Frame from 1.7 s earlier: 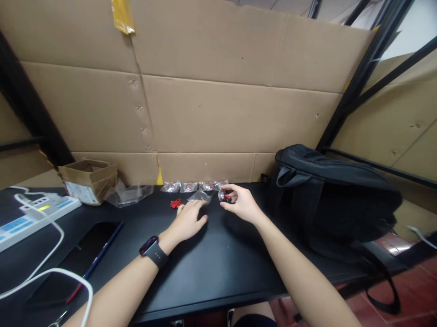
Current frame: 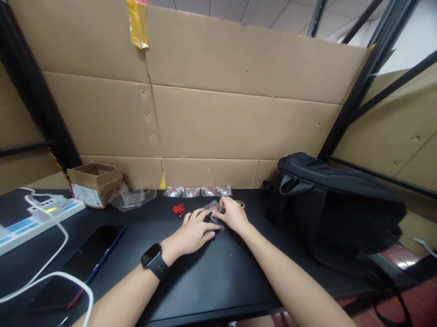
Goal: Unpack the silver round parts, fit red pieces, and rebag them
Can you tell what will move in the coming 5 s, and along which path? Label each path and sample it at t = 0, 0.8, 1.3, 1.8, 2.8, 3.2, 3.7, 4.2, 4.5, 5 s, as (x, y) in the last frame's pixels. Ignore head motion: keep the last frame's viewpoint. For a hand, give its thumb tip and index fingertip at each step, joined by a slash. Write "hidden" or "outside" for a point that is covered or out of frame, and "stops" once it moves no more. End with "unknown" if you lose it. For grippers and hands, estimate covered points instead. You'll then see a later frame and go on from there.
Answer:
clear plastic bag: (213, 209) (214, 211) (215, 212) (211, 214) (218, 198) (219, 188) (214, 190) stops
silver round parts with red pieces: (216, 211) (214, 210) (216, 212) (213, 214) (219, 199) (220, 189) hidden hidden hidden hidden
silver round part: hidden hidden hidden hidden hidden hidden (238, 203) (238, 204) (239, 205) (225, 203)
left hand: (214, 234)/(222, 228) (210, 217)/(209, 218) (207, 215)/(206, 221) (201, 213)/(203, 211) (206, 217)/(211, 217) (205, 221)/(211, 223) (162, 197)/(165, 191) (158, 203)/(151, 197) (171, 206)/(173, 199) (182, 212)/(180, 216)
right hand: (216, 215)/(223, 208) (224, 218)/(223, 213) (231, 203)/(226, 201) (220, 220)/(213, 216) (224, 202)/(227, 193) (223, 190)/(224, 182) (236, 200)/(235, 194) (237, 207)/(233, 200) (239, 208)/(235, 201) (226, 209)/(223, 199)

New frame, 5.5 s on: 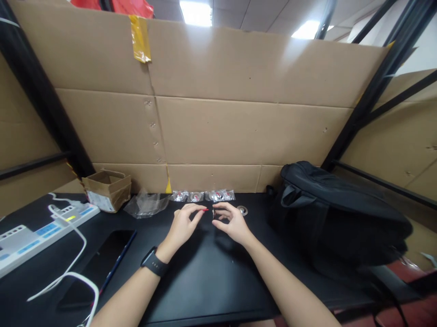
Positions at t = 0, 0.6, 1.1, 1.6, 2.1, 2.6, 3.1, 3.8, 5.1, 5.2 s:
silver round part: (214, 214) (209, 215) (210, 216) (208, 216) (207, 216) (206, 217) (205, 216) (209, 224) (209, 228) (209, 228)
small red piece: (206, 210) (207, 216) (206, 218) (204, 218) (206, 217) (208, 217) (211, 217) (214, 222) (212, 227) (212, 227)
left hand: (203, 211)/(206, 208) (208, 217)/(210, 214) (209, 217)/(210, 217) (208, 218)/(209, 219) (208, 217)/(209, 220) (208, 216)/(209, 219) (209, 216)/(210, 221) (212, 225)/(213, 223) (183, 217)/(184, 212) (185, 215)/(186, 212)
right hand: (214, 222)/(215, 207) (211, 225)/(212, 208) (210, 227)/(212, 209) (209, 228)/(211, 211) (209, 226)/(213, 212) (210, 226)/(213, 217) (214, 218)/(212, 218) (217, 219)/(215, 219) (240, 212)/(237, 202) (239, 212)/(236, 202)

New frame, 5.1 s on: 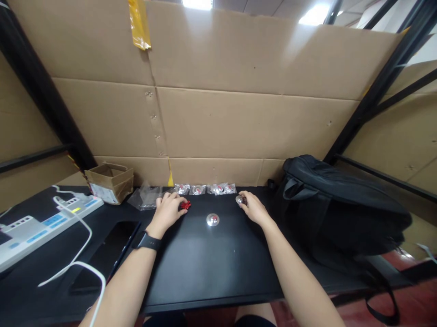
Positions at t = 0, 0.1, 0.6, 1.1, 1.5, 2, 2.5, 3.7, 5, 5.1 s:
silver round part: (213, 220) (213, 220) (213, 220) (213, 220) (213, 220) (213, 220) (213, 220) (213, 220) (228, 213) (225, 208)
silver round part: (240, 199) (239, 198) (235, 199) (230, 198) (217, 206) (213, 207) (211, 207) (214, 214) stops
small red piece: hidden hidden hidden (188, 198) (210, 206) (210, 207) (209, 208) (218, 212) hidden hidden
left hand: (185, 209)/(187, 205) (187, 208)/(188, 205) (187, 206)/(187, 205) (187, 199)/(189, 201) (209, 205)/(210, 205) (211, 206)/(211, 207) (210, 207)/(211, 207) (220, 216)/(219, 212) (209, 211)/(210, 212) (209, 210)/(211, 210)
right hand: (242, 205)/(239, 196) (241, 205)/(238, 195) (236, 204)/(233, 196) (232, 205)/(231, 195) (219, 215)/(220, 200) (215, 217)/(217, 205) (213, 217)/(216, 207) (222, 210)/(221, 212) (230, 211)/(229, 212) (228, 207)/(227, 207)

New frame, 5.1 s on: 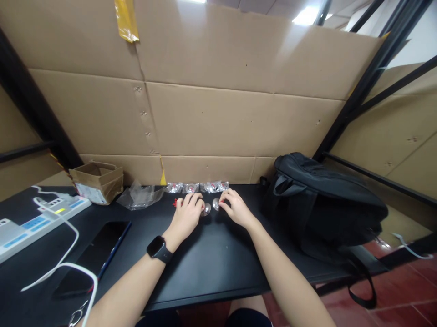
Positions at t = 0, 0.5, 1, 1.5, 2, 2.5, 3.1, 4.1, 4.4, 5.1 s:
silver round part: (216, 204) (211, 199) (203, 205) (206, 203) (209, 206) (216, 201) (226, 197) (218, 211) (214, 213) (208, 210)
small red piece: hidden (218, 200) (212, 206) (217, 204) (215, 207) (220, 203) (230, 198) (221, 212) (220, 213) hidden
silver round part: (206, 209) (201, 200) (206, 206) (209, 203) (210, 206) (214, 201) (224, 198) (216, 214) (214, 215) (210, 212)
small red piece: hidden (198, 201) (203, 206) (207, 203) (206, 207) (210, 203) hidden hidden hidden hidden
clear plastic bag: hidden hidden hidden hidden (138, 194) (142, 181) (211, 209) (209, 208) (208, 208) (205, 205)
left hand: (202, 207)/(204, 208) (197, 201)/(200, 202) (204, 204)/(204, 206) (166, 193)/(168, 190) (155, 200)/(154, 195) (150, 188)/(145, 175) (210, 217)/(211, 201) (209, 233)/(218, 223) stops
right hand: (221, 204)/(220, 204) (218, 199)/(217, 200) (210, 205)/(207, 195) (210, 210)/(210, 198) (210, 213)/(209, 200) (214, 208)/(214, 196) (223, 204)/(222, 193) (218, 223)/(220, 216) (221, 219)/(217, 215) (215, 215)/(213, 212)

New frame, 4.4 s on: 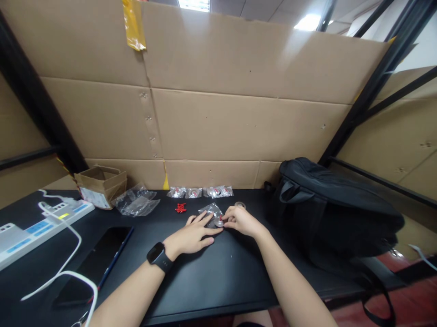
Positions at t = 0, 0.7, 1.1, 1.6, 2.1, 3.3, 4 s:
left hand: (213, 240)/(222, 230) (211, 240)/(221, 228) (213, 244)/(222, 228) (210, 239)/(216, 219) (209, 216)/(208, 219) (208, 224)/(211, 211) (212, 221)/(211, 208)
right hand: (224, 226)/(220, 221) (218, 222)/(217, 218) (217, 214)/(217, 208) (218, 217)/(217, 206) (219, 214)/(218, 215) (215, 219)/(212, 208) (214, 214)/(212, 205)

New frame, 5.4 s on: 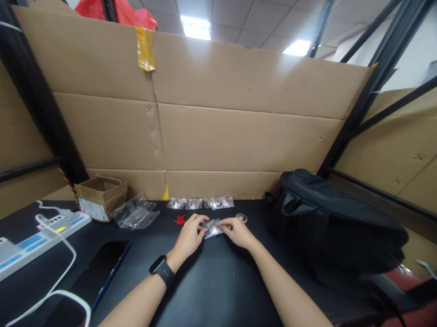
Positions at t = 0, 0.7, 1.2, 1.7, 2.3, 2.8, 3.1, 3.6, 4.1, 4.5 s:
clear plastic bag: (213, 228) (209, 222) (220, 198) (222, 202) stops
silver round part: (241, 218) (241, 218) (241, 218) (241, 218) (241, 218) (214, 217) (211, 219) stops
left hand: (205, 228)/(210, 220) (205, 224)/(206, 226) (170, 217)/(175, 212) (176, 216)/(183, 215) (179, 216)/(179, 219) (197, 216)/(200, 214) (207, 221)/(208, 222) stops
right hand: (224, 228)/(217, 223) (215, 227)/(214, 221) (209, 198)/(209, 194) (233, 220)/(229, 209) (243, 221)/(238, 215) (216, 224)/(216, 210) (211, 228)/(213, 212) (209, 231)/(212, 213) (209, 228)/(212, 215) (207, 232)/(211, 215)

